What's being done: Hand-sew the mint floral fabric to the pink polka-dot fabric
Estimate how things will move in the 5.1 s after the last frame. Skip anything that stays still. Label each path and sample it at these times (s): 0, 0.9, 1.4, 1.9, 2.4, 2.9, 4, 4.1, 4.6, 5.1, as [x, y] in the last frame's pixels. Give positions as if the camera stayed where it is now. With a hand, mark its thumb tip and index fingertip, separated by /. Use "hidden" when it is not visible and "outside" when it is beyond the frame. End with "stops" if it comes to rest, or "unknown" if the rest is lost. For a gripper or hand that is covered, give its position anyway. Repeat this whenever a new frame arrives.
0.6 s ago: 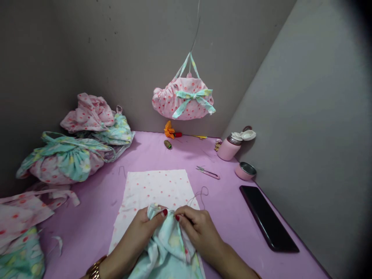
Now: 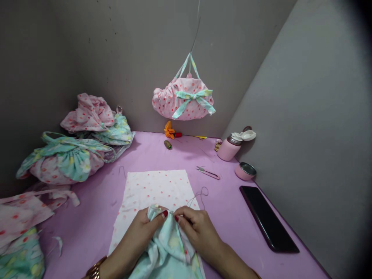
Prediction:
sewing needle with thread: [174, 215] [173, 216] [173, 218] [174, 220] [174, 216] [192, 206] [212, 180] [200, 191] [184, 204] [175, 215]
left hand: [170, 212]/[171, 221] [168, 216]/[168, 225] [173, 218]/[171, 224] [175, 222]/[172, 227] [177, 222]/[173, 228] [172, 219]/[171, 228] [174, 221]/[172, 229] [174, 218]/[173, 228] [170, 214]/[167, 224] [170, 213]/[168, 223]
right hand: [179, 217]/[172, 219] [176, 219]/[174, 224] [175, 219]/[175, 224] [175, 220]/[175, 226] [177, 218]/[172, 212] [197, 194]/[196, 198] [213, 183]/[214, 181] [198, 193]/[198, 187] [185, 206]/[185, 210] [180, 218]/[172, 222]

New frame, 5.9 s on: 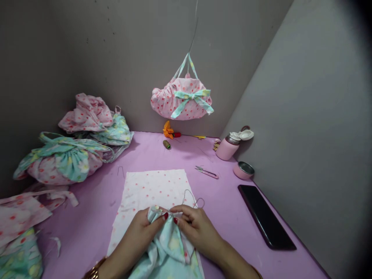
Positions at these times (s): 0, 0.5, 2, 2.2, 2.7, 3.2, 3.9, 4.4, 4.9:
sewing needle with thread: [171, 214] [171, 217] [179, 207] [168, 221] [234, 191] [185, 211] [180, 213] [175, 214] [174, 214]
left hand: [169, 215]/[171, 222] [168, 218]/[169, 224] [176, 220]/[170, 227] [176, 221]/[170, 230] [171, 218]/[170, 228] [171, 217]/[171, 226] [170, 214]/[165, 226] [169, 212]/[168, 221] [169, 214]/[168, 222]
right hand: [176, 220]/[169, 217] [175, 220]/[170, 223] [181, 210]/[177, 209] [173, 223]/[165, 223] [241, 178]/[245, 186] [185, 214]/[186, 221] [177, 214]/[181, 223] [180, 215]/[175, 221] [178, 218]/[172, 220]

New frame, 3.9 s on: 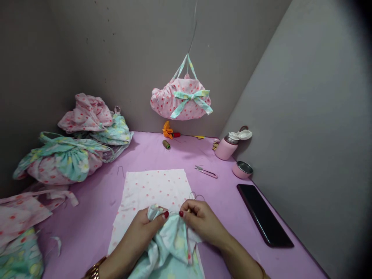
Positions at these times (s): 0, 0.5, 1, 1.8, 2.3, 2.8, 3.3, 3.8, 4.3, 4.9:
sewing needle with thread: [180, 212] [176, 213] [174, 213] [172, 215] [173, 216] [172, 216] [173, 215] [229, 189] [186, 205] [208, 182]
left hand: [170, 213]/[165, 224] [169, 211]/[168, 220] [169, 212]/[168, 221] [167, 213]/[166, 222] [171, 214]/[168, 224] [176, 218]/[170, 224] [175, 217]/[172, 226] [172, 216]/[170, 226] stops
right hand: [177, 213]/[181, 221] [180, 214]/[176, 219] [179, 217]/[173, 218] [176, 218]/[173, 222] [174, 218]/[175, 222] [174, 216]/[174, 221] [175, 216]/[170, 212] [234, 179]/[237, 185] [187, 206]/[187, 214] [206, 187]/[206, 183]

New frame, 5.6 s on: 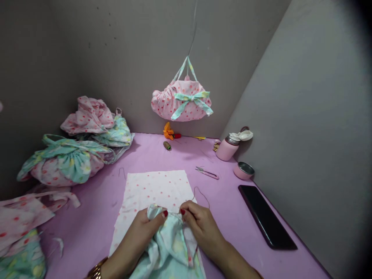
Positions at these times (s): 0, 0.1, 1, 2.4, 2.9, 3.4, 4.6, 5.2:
mint floral fabric joined to pink polka-dot piece: [167, 243] [167, 243] [167, 244] [168, 246] [169, 247] [169, 247] [169, 250] [168, 246]
sewing needle with thread: [180, 211] [175, 212] [171, 216] [174, 219] [174, 218] [186, 205] [201, 189] [185, 207]
left hand: [169, 212]/[162, 223] [169, 212]/[166, 222] [169, 215]/[168, 224] [171, 216]/[168, 225] [177, 220]/[171, 228] [173, 219]/[169, 230] [173, 217]/[169, 232] [172, 213]/[164, 226]
right hand: [184, 209]/[180, 217] [182, 214]/[173, 216] [178, 220]/[169, 218] [174, 221]/[173, 226] [175, 221]/[173, 221] [190, 199]/[188, 202] [199, 192]/[199, 186] [187, 206]/[185, 213]

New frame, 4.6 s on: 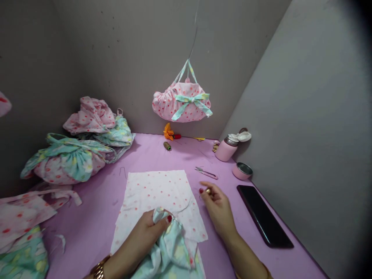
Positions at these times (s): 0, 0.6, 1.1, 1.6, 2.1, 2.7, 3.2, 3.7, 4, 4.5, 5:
sewing needle with thread: [201, 188] [185, 205] [173, 215] [172, 215] [174, 215] [173, 215] [174, 216] [174, 216] [174, 216] [171, 219] [239, 187]
left hand: [174, 215]/[170, 229] [172, 211]/[164, 224] [170, 210]/[165, 221] [170, 211]/[168, 220] [170, 211]/[167, 222] [170, 214]/[167, 223] [173, 214]/[168, 224] [177, 216]/[173, 224] [178, 217]/[171, 225] [177, 217]/[173, 224] [173, 216]/[168, 228]
right hand: [199, 191]/[199, 185] [187, 204]/[185, 211] [179, 218]/[170, 223] [179, 219]/[166, 216] [179, 219]/[170, 208] [177, 219]/[171, 221] [176, 219]/[172, 223] [177, 220]/[171, 224] [174, 217]/[175, 222] [175, 217]/[171, 223] [243, 181]/[249, 183]

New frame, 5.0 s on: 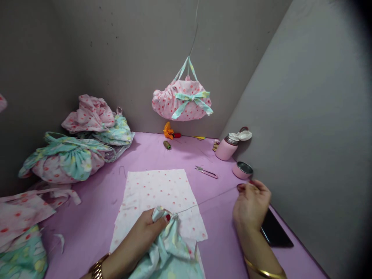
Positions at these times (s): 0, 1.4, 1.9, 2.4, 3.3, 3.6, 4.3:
mint floral fabric joined to pink polka-dot piece: [169, 245] [167, 240] [168, 240] [167, 238] [167, 237] [168, 238] [168, 240]
sewing needle with thread: [239, 187] [185, 201] [177, 212] [187, 199] [172, 211] stops
left hand: [172, 215]/[168, 227] [170, 211]/[161, 221] [170, 212]/[166, 219] [166, 207]/[159, 218] [168, 208]/[166, 218] [170, 210]/[169, 219] [170, 211]/[166, 221]
right hand: [243, 181]/[250, 182] [187, 203]/[185, 208] [177, 214]/[179, 213] [189, 201]/[186, 206] [178, 215]/[168, 215] [176, 216]/[170, 211] [174, 215]/[173, 221]

